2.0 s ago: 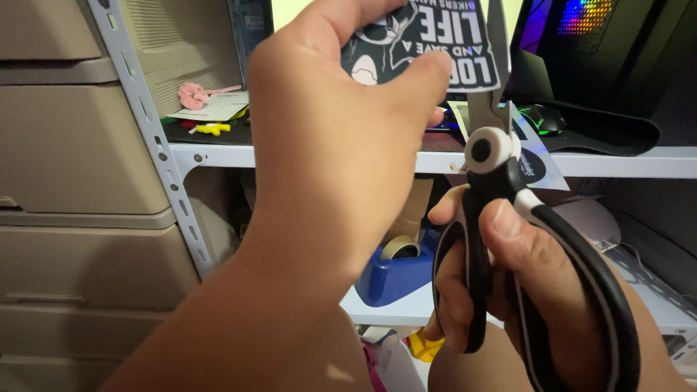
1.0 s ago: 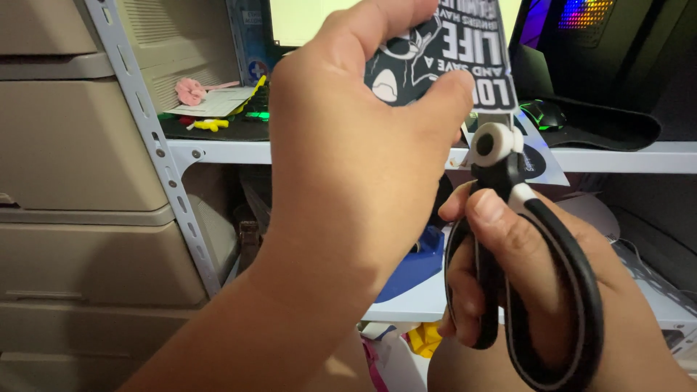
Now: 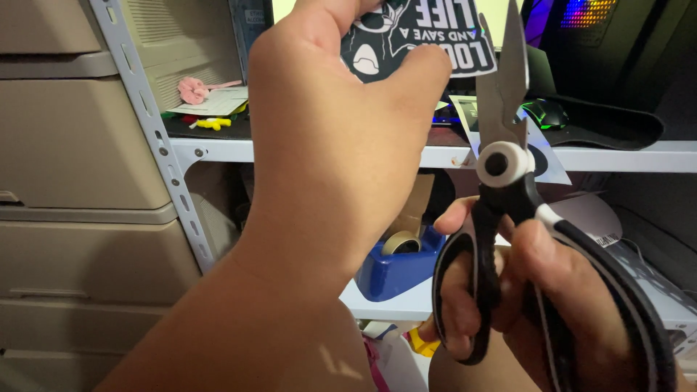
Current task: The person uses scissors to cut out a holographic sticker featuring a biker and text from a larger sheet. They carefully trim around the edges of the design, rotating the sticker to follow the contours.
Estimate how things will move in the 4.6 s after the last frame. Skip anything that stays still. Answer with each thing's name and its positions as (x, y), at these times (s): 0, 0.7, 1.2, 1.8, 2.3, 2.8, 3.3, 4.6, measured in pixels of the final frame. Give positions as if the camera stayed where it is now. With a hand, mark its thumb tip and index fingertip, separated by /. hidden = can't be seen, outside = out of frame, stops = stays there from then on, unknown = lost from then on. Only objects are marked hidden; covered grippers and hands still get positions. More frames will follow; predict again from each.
holographic biker sticker: (416, 24) (459, 56) (460, 126) (455, 82) (448, 84) (443, 84) (440, 73) (454, 89)
black and white scissors: (510, 201) (590, 131) (623, 63) (533, 196) (526, 206) (521, 203) (522, 203) (531, 186)
left hand: (419, 58)/(417, 2) (456, 80)/(431, 18) (452, 94)/(352, 25) (443, 56)/outside (446, 54)/outside (434, 55)/outside (428, 48)/outside (416, 97)/(404, 31)
right hand: (530, 227)/(435, 225) (520, 170)/(504, 147) (541, 149)/(547, 125) (579, 254)/(448, 217) (537, 220)/(448, 233) (586, 236)/(445, 232) (610, 247)/(440, 236) (585, 184)/(457, 217)

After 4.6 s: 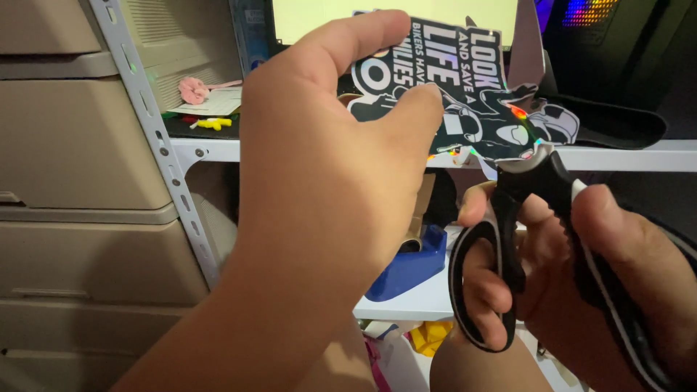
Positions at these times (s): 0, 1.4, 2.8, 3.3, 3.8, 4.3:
holographic biker sticker: (455, 89) (457, 98) (457, 117) (451, 118) (451, 119) (441, 119)
black and white scissors: (534, 187) (524, 186) (542, 188) (539, 192) (541, 194) (549, 189)
left hand: (417, 97)/(405, 30) (427, 99)/(401, 41) (420, 106)/(412, 60) (420, 108)/(413, 62) (422, 108)/(415, 63) (402, 109)/(407, 62)
right hand: (589, 186)/(458, 219) (541, 193)/(457, 220) (567, 201)/(468, 216) (567, 196)/(469, 216) (564, 195)/(468, 218) (573, 209)/(478, 230)

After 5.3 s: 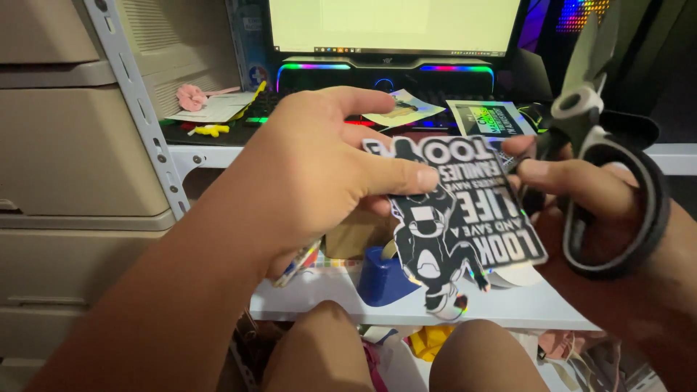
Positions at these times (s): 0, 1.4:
holographic biker sticker: (455, 216) (363, 49)
black and white scissors: (579, 139) (499, 164)
left hand: (432, 174)/(395, 108) (406, 70)/(427, 101)
right hand: (518, 202)/(519, 157) (519, 171)/(461, 213)

